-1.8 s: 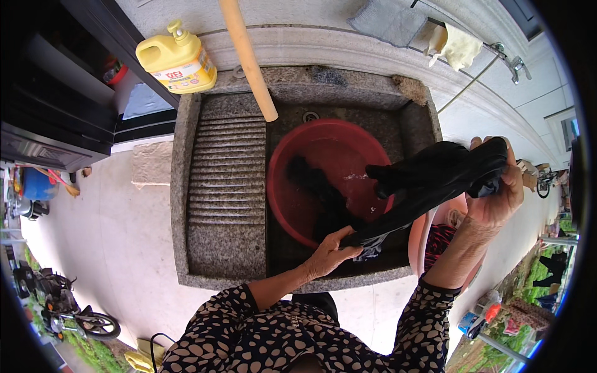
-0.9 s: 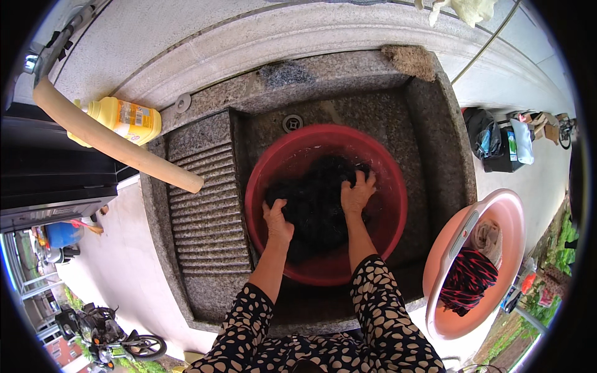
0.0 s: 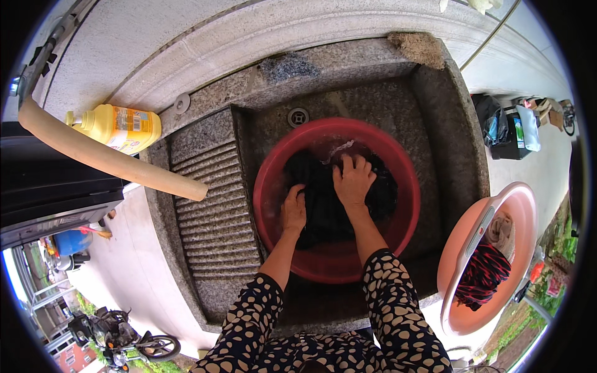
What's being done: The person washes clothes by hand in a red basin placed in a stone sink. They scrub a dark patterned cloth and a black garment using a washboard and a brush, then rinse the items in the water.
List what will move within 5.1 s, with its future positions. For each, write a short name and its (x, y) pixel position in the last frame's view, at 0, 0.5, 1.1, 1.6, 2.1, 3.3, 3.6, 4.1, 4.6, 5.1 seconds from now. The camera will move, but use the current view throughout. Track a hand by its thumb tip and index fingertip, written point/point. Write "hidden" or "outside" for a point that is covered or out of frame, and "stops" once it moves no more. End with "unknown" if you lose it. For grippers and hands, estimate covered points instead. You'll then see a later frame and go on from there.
black trousers: (331, 198) (338, 203) (333, 222) (339, 206) (335, 228) (333, 201) (335, 195) (333, 204) stops
left hand: (299, 195)/(297, 186) (298, 190)/(297, 185) (307, 198)/(320, 197) (309, 201)/(295, 199) (316, 257)/(313, 248) (276, 182)/(297, 189) (282, 190)/(296, 193) (287, 194)/(292, 188) (284, 199)/(302, 193) (275, 197)/(286, 192)
right hand: (338, 174)/(341, 161) (338, 171)/(337, 161) (326, 164)/(335, 167) (356, 163)/(361, 161) (367, 229)/(375, 229) (290, 214)/(287, 208) (291, 195)/(295, 184) (318, 174)/(322, 167) (280, 189)/(289, 195) (311, 168)/(318, 171)

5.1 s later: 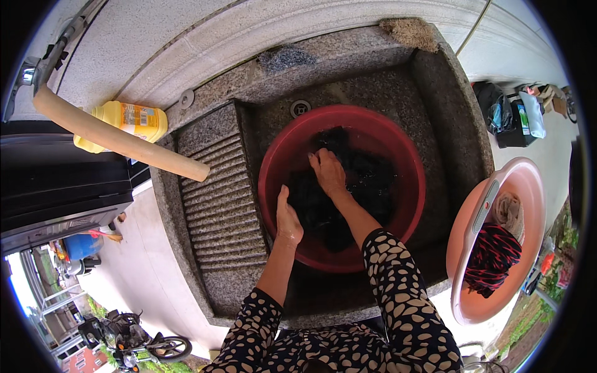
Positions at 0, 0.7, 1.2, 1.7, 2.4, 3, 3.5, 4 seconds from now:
black trousers: (338, 194) (337, 194) (337, 174) (331, 182) (321, 193) (316, 235) hidden hidden
left hand: (277, 189)/(288, 184) (293, 171)/(287, 173) (339, 235)/(336, 228) (290, 204)/(282, 197) (243, 222)/(242, 216) (254, 280)/(252, 262) unknown
right hand: (311, 158)/(319, 161) (330, 162)/(336, 152) (362, 225)/(361, 218) (361, 197)/(367, 187) (364, 205)/(365, 188) (359, 290)/(355, 257) unknown

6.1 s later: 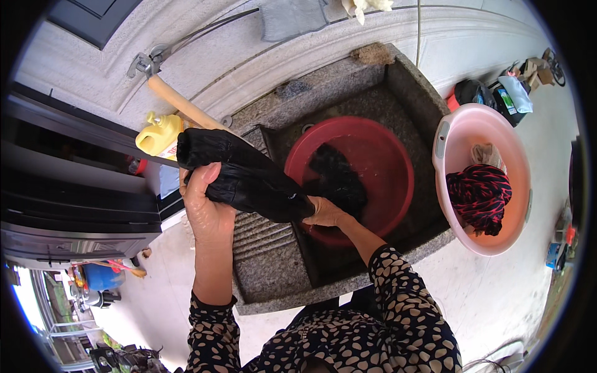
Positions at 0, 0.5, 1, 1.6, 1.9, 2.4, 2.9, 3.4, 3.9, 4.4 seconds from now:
black trousers: (275, 191) (310, 150) (348, 191) (337, 175) (349, 211) (359, 169) (349, 191) (343, 193) (351, 213) (352, 215)
left hand: (210, 164)/(202, 143) (282, 190)/(293, 188) (308, 218)/(309, 217) (311, 173)/(359, 170) (318, 179)/(354, 170) (344, 187)/(356, 179) (325, 210)/(352, 203) (352, 230)/(325, 188) (355, 245)/(340, 199) (349, 249)/(342, 190)
right hand: (305, 221)/(306, 194) (303, 150)/(260, 68) (364, 171)/(339, 150) (361, 188)/(324, 184) (364, 278)/(353, 284) (374, 111)/(369, 96) (356, 175)/(346, 164) (343, 172)/(334, 161) (340, 175)/(336, 175) (348, 182)/(336, 177)

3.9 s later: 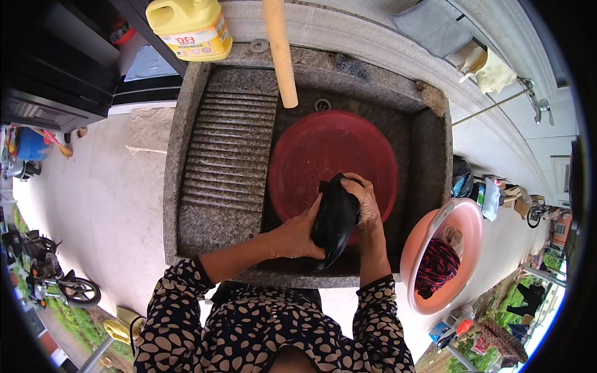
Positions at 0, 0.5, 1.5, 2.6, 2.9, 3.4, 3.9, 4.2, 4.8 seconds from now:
black trousers: (334, 219) (339, 226) (314, 177) (326, 169) (339, 177) (355, 221) (333, 205) (332, 200) (322, 224)
left hand: (323, 250)/(326, 197) (315, 251)/(336, 192) (278, 186)/(277, 144) (306, 180)/(302, 137) (323, 191)/(336, 157) (331, 272)/(334, 285) (312, 238)/(319, 246) (311, 225)/(306, 169) (305, 239)/(292, 183)
right hand: (346, 180)/(338, 175) (361, 200)/(348, 184) (362, 152)/(352, 150) (370, 143)/(354, 140) (380, 143)/(360, 143) (343, 177)/(346, 148) (343, 173)/(337, 166) (374, 181)/(371, 176) (386, 228)/(376, 222)

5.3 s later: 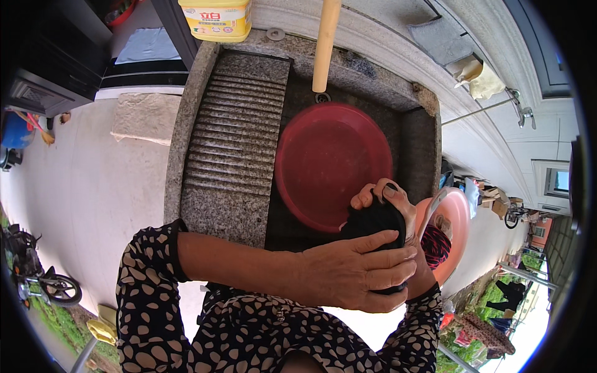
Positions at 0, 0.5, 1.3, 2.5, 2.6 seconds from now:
black trousers: (375, 228) (370, 211) (356, 202) (341, 202) (340, 202)
left hand: (379, 298)/(398, 294) (379, 267)/(392, 252) (359, 253)/(364, 237) (339, 245)/(344, 232) (337, 245)/(341, 232)
right hand: (389, 189)/(383, 202) (376, 179)/(370, 182) (366, 175)/(361, 176) (355, 170)/(355, 176) (354, 171)/(353, 176)

